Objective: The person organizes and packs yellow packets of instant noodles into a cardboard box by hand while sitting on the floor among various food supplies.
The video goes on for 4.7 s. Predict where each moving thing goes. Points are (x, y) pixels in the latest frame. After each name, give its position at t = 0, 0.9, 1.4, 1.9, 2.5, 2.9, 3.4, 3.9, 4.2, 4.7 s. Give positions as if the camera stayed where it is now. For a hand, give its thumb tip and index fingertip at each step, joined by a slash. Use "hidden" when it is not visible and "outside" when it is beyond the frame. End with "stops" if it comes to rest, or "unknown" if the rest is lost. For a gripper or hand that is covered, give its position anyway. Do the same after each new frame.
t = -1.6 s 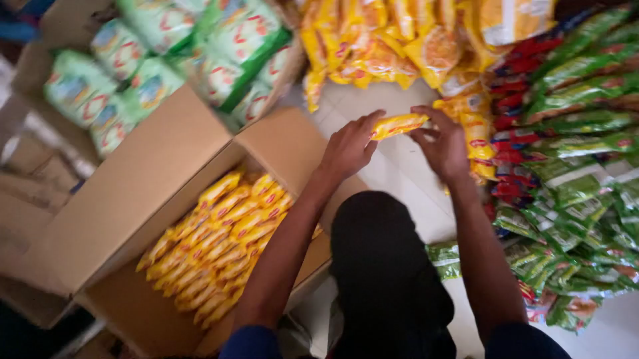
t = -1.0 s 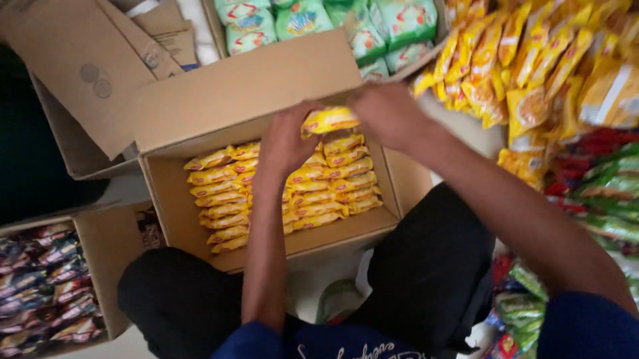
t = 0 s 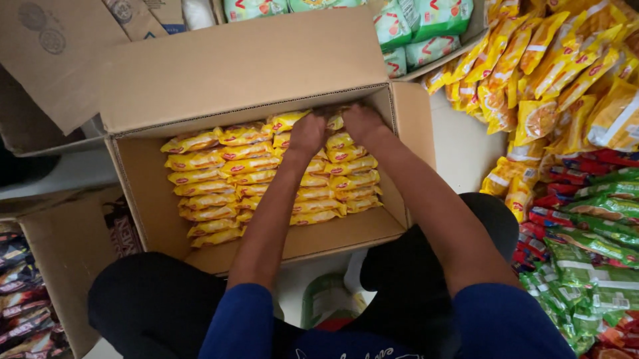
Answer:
yellow noodle packet: (335, 121) (329, 137) (330, 136) (330, 133) (324, 137) (327, 134) (348, 137) stops
yellow noodle packet: (520, 194) (520, 194) (520, 194) (520, 194) (520, 194) (520, 194) (520, 194) (520, 194) (520, 194) (542, 228)
left hand: (327, 130)/(326, 121) (352, 184)/(347, 173) (356, 203)/(352, 195) (356, 205)/(353, 201) (335, 169)/(335, 166) (314, 147)/(305, 119) (296, 153)/(291, 120) (440, 179)/(427, 176) (482, 212)/(484, 210) (486, 225)/(483, 221)
right hand: (355, 126)/(352, 124) (337, 127)/(339, 118) (349, 140)/(346, 133) (349, 136)/(345, 130) (333, 134)/(319, 124) (339, 134)/(323, 126) (353, 135)/(337, 120) (524, 220)/(530, 202) (512, 223)/(530, 218) (506, 232)/(520, 222)

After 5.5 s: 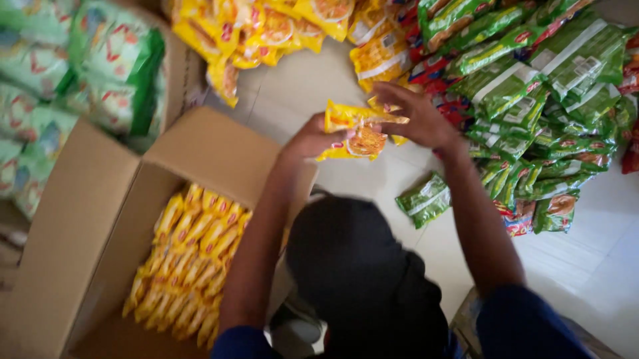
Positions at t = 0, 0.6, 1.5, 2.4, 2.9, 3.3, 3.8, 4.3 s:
yellow noodle packet: (353, 132) (151, 234) (168, 189) (168, 186) (182, 249) stops
open cardboard box of yellow packets: (170, 249) (170, 249) (170, 249) (170, 249) (170, 249) (170, 249) (184, 250) (186, 254)
green plastic jar with red lid: (304, 319) (304, 319) (304, 319) (304, 319) (304, 319) (304, 319) (339, 305) (299, 319)
left hand: (351, 132)/(357, 120) (120, 250)/(114, 213) (161, 192)/(174, 179) (214, 188)/(184, 181) (177, 289)/(165, 278) outside (199, 354)/outside outside
right hand: (379, 123)/(387, 79) (149, 212)/(119, 184) (186, 178)/(187, 174) (195, 171)/(195, 166) (362, 158)/(382, 149) (421, 171)/(434, 157) (376, 128)/(382, 109) (264, 123)/(265, 97)

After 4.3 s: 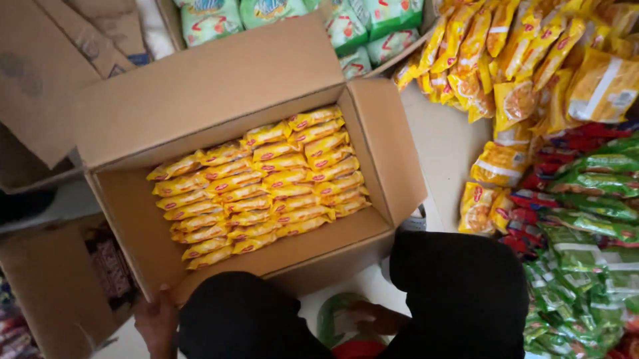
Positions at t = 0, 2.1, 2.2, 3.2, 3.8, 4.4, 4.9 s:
open cardboard box of yellow packets: (250, 187) (293, 175) stops
yellow noodle packet: (604, 88) (604, 88) (604, 88) (596, 130) (405, 179) (234, 252) (231, 264)
left hand: (166, 287)/(160, 290) (442, 137)/(435, 132) (530, 106)/(523, 102) (594, 176)/(624, 103) (375, 212)/(399, 173) (216, 267)/(220, 253) (228, 269)/(228, 259)
right hand: (474, 169)/(480, 154) (529, 159)/(504, 152) (578, 140)/(595, 132) (599, 144)/(624, 129) (454, 208)/(454, 143) (244, 257)/(229, 251) (235, 268)/(230, 257)

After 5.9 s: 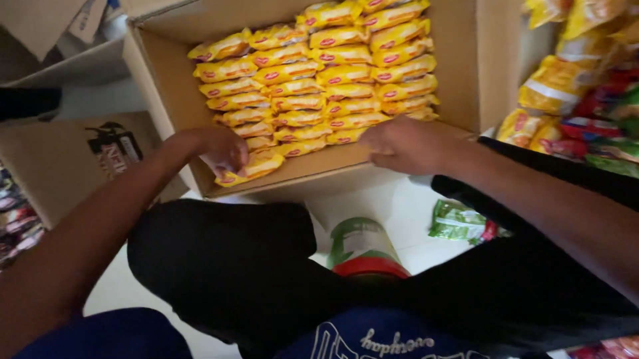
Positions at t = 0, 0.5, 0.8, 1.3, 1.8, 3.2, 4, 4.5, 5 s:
yellow noodle packet: (252, 169) (256, 180) (257, 175) (263, 166) (261, 174) (397, 133) (410, 136) (396, 134) (392, 141)
green noodle packet: hidden hidden hidden hidden hidden hidden (534, 60) (519, 78) outside
left hand: (243, 178)/(237, 172) (237, 189)/(243, 175) (234, 186)/(240, 175) (240, 192)/(247, 166) (235, 187)/(244, 172) (402, 144)/(401, 126) (418, 142)/(423, 121) (427, 137)/(429, 122) (509, 117)/(516, 99)
right hand: (370, 160)/(364, 145) (264, 174)/(273, 165) (260, 165)/(270, 154) (261, 154)/(272, 155) (267, 172)/(269, 166) (427, 134)/(425, 129) (539, 88)/(561, 75) (534, 89)/(568, 80) outside

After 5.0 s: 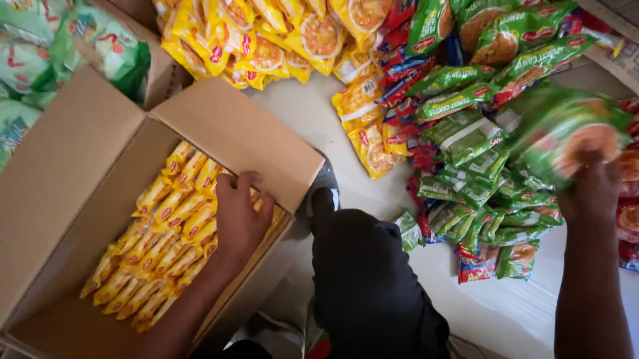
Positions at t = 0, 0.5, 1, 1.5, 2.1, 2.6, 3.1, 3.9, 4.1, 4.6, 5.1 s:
green noodle packet: (569, 135) (543, 137) stops
yellow noodle packet: (374, 151) (374, 151) (370, 145) (366, 151) (300, 143) (185, 259) (225, 223) (218, 219) (217, 221) hidden hidden
yellow noodle packet: (359, 106) (359, 106) (359, 106) (359, 106) (359, 106) (359, 106) (359, 106) (359, 106) (359, 106) (359, 106) (341, 98)
left hand: (264, 191)/(256, 177) (359, 141)/(355, 130) (366, 143)/(357, 124) (366, 143)/(342, 123) (263, 151)/(241, 113) (171, 270)/(175, 270) (221, 230)/(208, 220) (203, 234)/(196, 211) (206, 242)/(197, 221) (322, 163)/(317, 148) (332, 111)/(309, 90)
right hand: (567, 152)/(559, 148) (405, 177)/(407, 174) (389, 150)/(390, 153) (382, 164)/(378, 163) (331, 142)/(321, 118) (183, 265)/(162, 252) (223, 227)/(228, 221) (248, 192)/(246, 178) (354, 199)/(350, 184) (355, 177)/(353, 170) (356, 122)/(355, 121)

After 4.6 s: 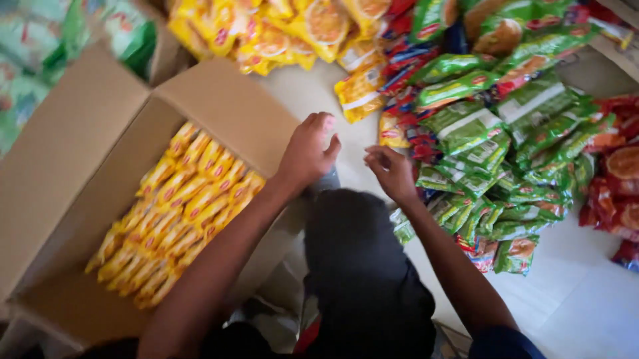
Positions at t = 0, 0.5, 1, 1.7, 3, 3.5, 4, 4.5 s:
yellow noodle packet: (360, 94) (359, 91) (355, 98) (327, 101) (194, 176) (233, 194) (227, 193) (235, 184)
green noodle packet: (456, 90) (456, 90) (456, 90) (459, 69) hidden hidden (462, 74) (462, 74)
left hand: (334, 136)/(331, 122) (349, 100)/(329, 80) (358, 105)/(351, 96) (329, 114)/(315, 109) (161, 234)/(141, 210) (214, 225)/(208, 207) (214, 228)/(204, 188) (228, 219)/(222, 190)
right hand: (367, 159)/(366, 153) (373, 113)/(372, 113) (369, 120)/(359, 119) (421, 78)/(426, 64) (197, 202)/(178, 177) (224, 192)/(223, 190) (229, 200)/(226, 194) (180, 166)/(153, 142)

